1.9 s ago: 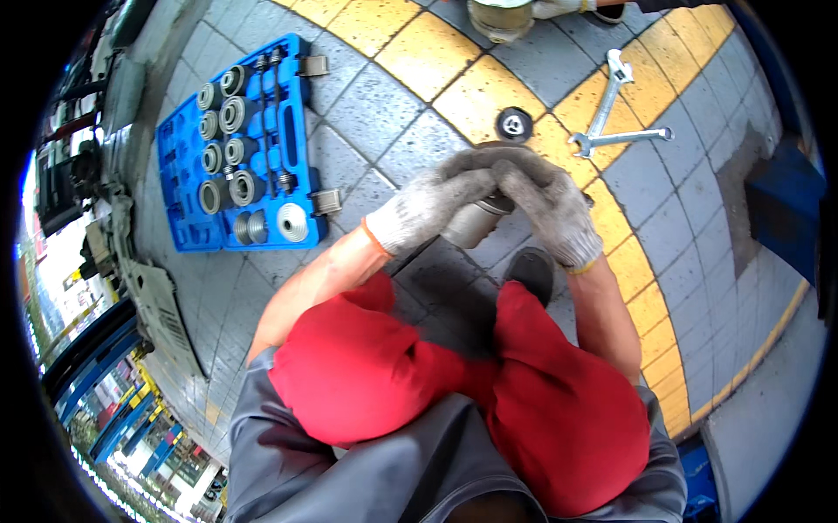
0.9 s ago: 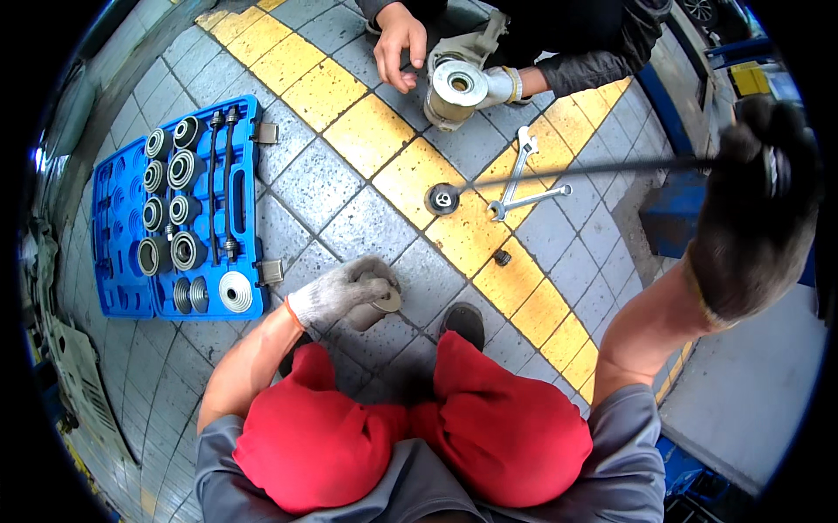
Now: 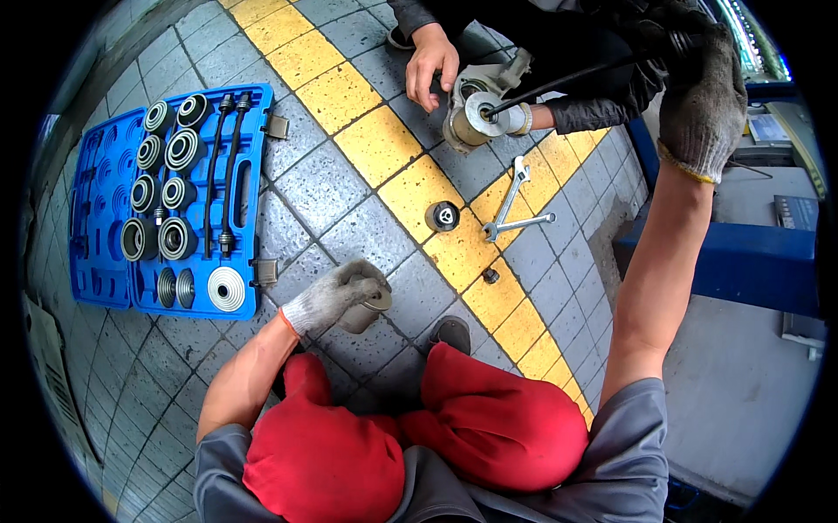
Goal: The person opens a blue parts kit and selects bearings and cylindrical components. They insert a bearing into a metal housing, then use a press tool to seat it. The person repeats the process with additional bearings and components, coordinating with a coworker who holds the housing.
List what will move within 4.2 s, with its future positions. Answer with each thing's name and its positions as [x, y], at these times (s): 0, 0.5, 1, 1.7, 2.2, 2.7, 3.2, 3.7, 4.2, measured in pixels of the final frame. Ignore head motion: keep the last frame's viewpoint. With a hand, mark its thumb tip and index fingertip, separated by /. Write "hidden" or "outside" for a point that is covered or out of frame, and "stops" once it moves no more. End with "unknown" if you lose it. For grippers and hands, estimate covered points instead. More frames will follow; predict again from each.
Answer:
silver press sleeve with flanged cap: [365, 307] [368, 304] [369, 298] [403, 271] [463, 223] [508, 232] [501, 255] [493, 275] [516, 260]
long black threaded rod: [576, 76] [520, 93] [503, 106] [481, 135] stops
metal bushing with black rubber core: [444, 216] [444, 216] [444, 216] [444, 216] [444, 216] [444, 216] [444, 216] [441, 217] [500, 245]
left hand: [373, 289]/[381, 283] [376, 282]/[382, 277] [376, 274]/[381, 273] [410, 236]/[416, 238] [450, 178]/[451, 178] [509, 219]/[492, 198] [434, 257]/[421, 227] [434, 236]/[437, 196] [480, 271]/[487, 218]
right hand: [684, 47]/[688, 23] [578, 43]/[558, 32] [519, 81]/[511, 71] [557, 135]/[550, 115] [462, 261]/[474, 196] [500, 262]/[517, 200] [496, 267]/[505, 238] [512, 273]/[500, 255] [535, 270]/[525, 244]

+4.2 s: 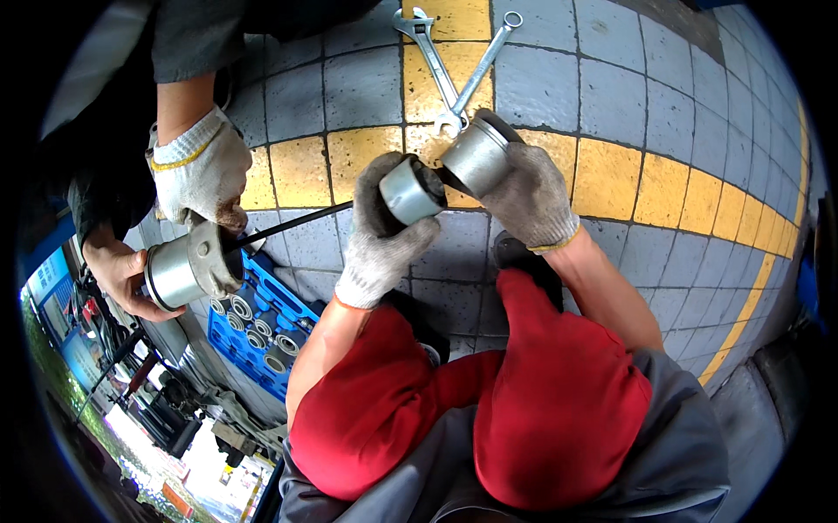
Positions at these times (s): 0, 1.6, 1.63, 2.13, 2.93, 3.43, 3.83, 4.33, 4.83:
silver press sleeve with flanged cap: [478, 157] [482, 179] [483, 180] [503, 158] [477, 131] [515, 108] [552, 82] [551, 85] [547, 90]
metal bushing with black rubber core: [412, 191] [396, 222] [397, 223] [417, 209] [412, 188] [455, 162] [493, 126] [494, 132] [493, 136]
left hand: [433, 225]/[394, 157] [451, 252]/[376, 151] [456, 249]/[381, 149] [489, 235]/[419, 120] [491, 197]/[410, 123] [506, 194]/[435, 102] [376, 214]/[281, 173] [306, 211]/[217, 221] [285, 165]/[200, 158]
right hand: [515, 143]/[477, 118] [441, 236]/[450, 106] [446, 235]/[457, 103] [491, 204]/[488, 70] [431, 203]/[513, 82] [481, 152]/[534, 76] [520, 122]/[565, 54] stops

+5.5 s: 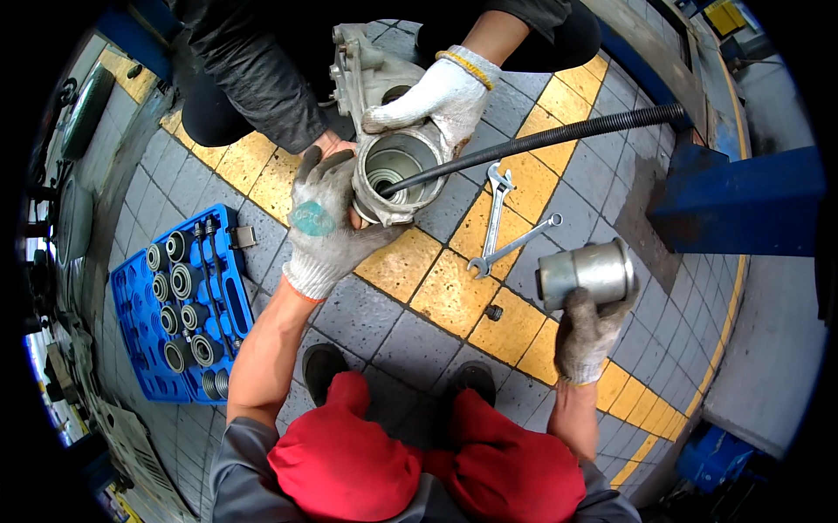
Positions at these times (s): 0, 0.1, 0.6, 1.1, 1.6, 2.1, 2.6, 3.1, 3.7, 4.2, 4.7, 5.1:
silver press sleeve with flanged cap: [604, 272] [644, 257] [779, 140] [714, 78] [740, 97] [751, 105] [753, 126] [786, 241] [788, 241] [770, 186] [733, 141] [766, 184]
metal bushing with black rubber core: [558, 281] [593, 264] [688, 128] [641, 104] [661, 119] [661, 125] [699, 135] [689, 248] [702, 248] [708, 208] [697, 166] [690, 208]
cast metal housing: [393, 150] [409, 146] [403, 161] [390, 168] stops
left hand: [400, 220]/[376, 161] [404, 222]/[382, 161] [412, 234]/[394, 185] [403, 229]/[371, 169] [473, 209]/[462, 153] [461, 190]/[450, 138] [340, 159]/[331, 129] [676, 321]/[653, 221] [641, 321]/[679, 176] [588, 271]/[555, 111] [501, 203]/[469, 123] [597, 291]/[606, 141]
right hand: [570, 292]/[620, 259] [604, 278]/[664, 241] [726, 167]/[788, 122] [698, 114]/[707, 71] [718, 122]/[735, 89] [701, 132]/[759, 94] [775, 157]/[742, 106] [743, 325]/[763, 196] [748, 314]/[774, 219] [791, 249]/[746, 156] [776, 186]/[719, 119] [769, 252]/[740, 161]

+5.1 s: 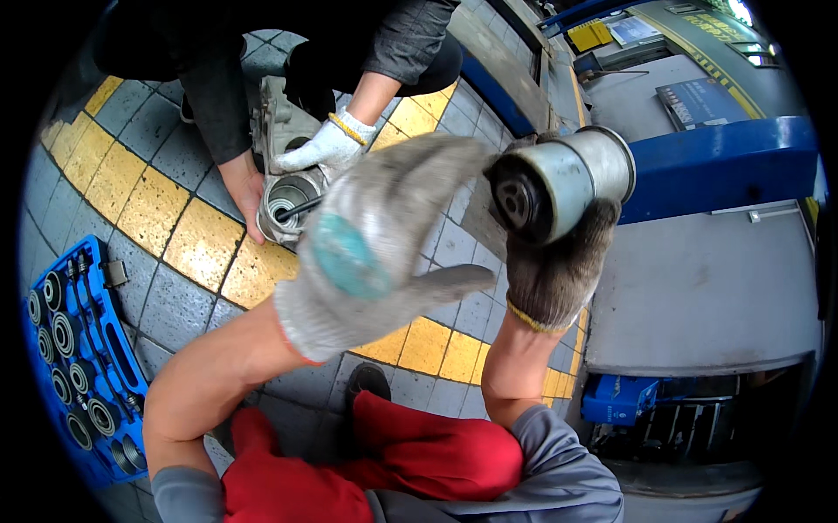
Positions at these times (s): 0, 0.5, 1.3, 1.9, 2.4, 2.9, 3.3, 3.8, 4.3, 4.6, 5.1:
silver press sleeve with flanged cap: [602, 167] [623, 214] [596, 222] [584, 217] [568, 158] [594, 127] [592, 118] [592, 104] [591, 103] [543, 109] [388, 138]
long black threaded rod: [308, 205] [308, 205] [308, 205] [308, 205] [308, 205] [308, 205] [308, 205] [308, 205] [382, 162] [347, 175] [347, 175]
metal bushing with black rubber core: [538, 192] [522, 207] [516, 227] [507, 222] [536, 171] [524, 136] [517, 130] [523, 120] [523, 119] [464, 131] [325, 172]
left hand: [475, 261]/[483, 149] [501, 243]/[534, 138] [496, 278]/[530, 182] [478, 266]/[522, 182] [355, 218]/[346, 158] [326, 222]/[322, 178] [289, 234]/[250, 176] [339, 223]/[329, 164] [358, 179]/[356, 157] [314, 209]/[285, 149] [298, 234]/[254, 172]
right hand: [608, 208]/[580, 155] [633, 226]/[628, 186] [543, 263]/[614, 204] [522, 262]/[595, 193] [601, 175]/[556, 138] [543, 143]/[592, 117] [525, 159]/[621, 110] [545, 138]/[603, 95] [545, 136]/[600, 88] [467, 167]/[584, 93] [349, 214]/[436, 85]

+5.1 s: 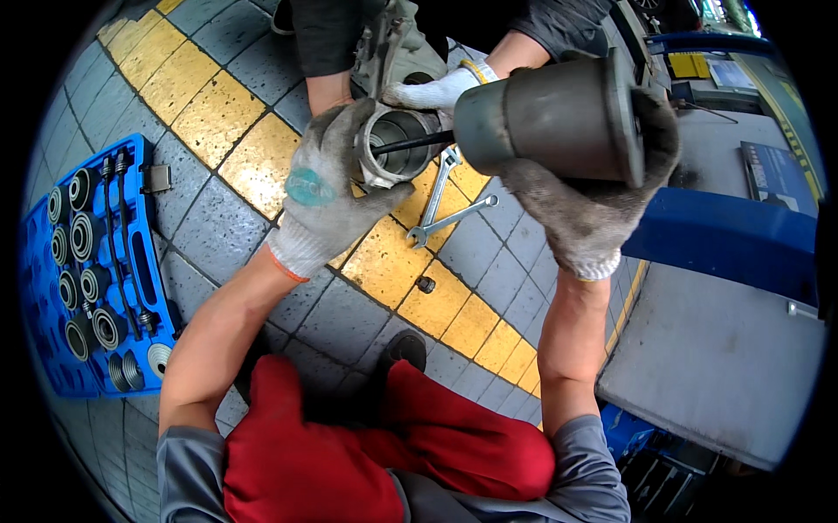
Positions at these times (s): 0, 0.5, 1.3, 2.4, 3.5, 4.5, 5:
silver press sleeve with flanged cap: [574, 120] [453, 121] [432, 120] [432, 110] [395, 99] [442, 114] [442, 114]
metal bushing with black rubber core: [483, 128] [386, 141] [373, 141] [376, 137] [363, 146] [404, 162] hidden
dark flanged nut: [426, 284] [426, 284] [426, 284] [426, 284] [426, 284] [464, 263] [555, 237]
cast metal housing: [395, 115] [363, 98] [380, 91] [388, 89] [349, 156] [394, 40] [394, 40]
left hand: [397, 183]/[368, 99] [401, 186]/[368, 99] [397, 182]/[367, 105] [390, 182]/[369, 97] [400, 160]/[362, 98] [480, 306]/[492, 253] [452, 252]/[461, 181]
right hand: [493, 186]/[640, 88] [406, 182]/[474, 87] [404, 199]/[465, 87] [389, 171]/[463, 59] [456, 204]/[474, 173] [511, 259]/[447, 263] [612, 266]/[585, 206]

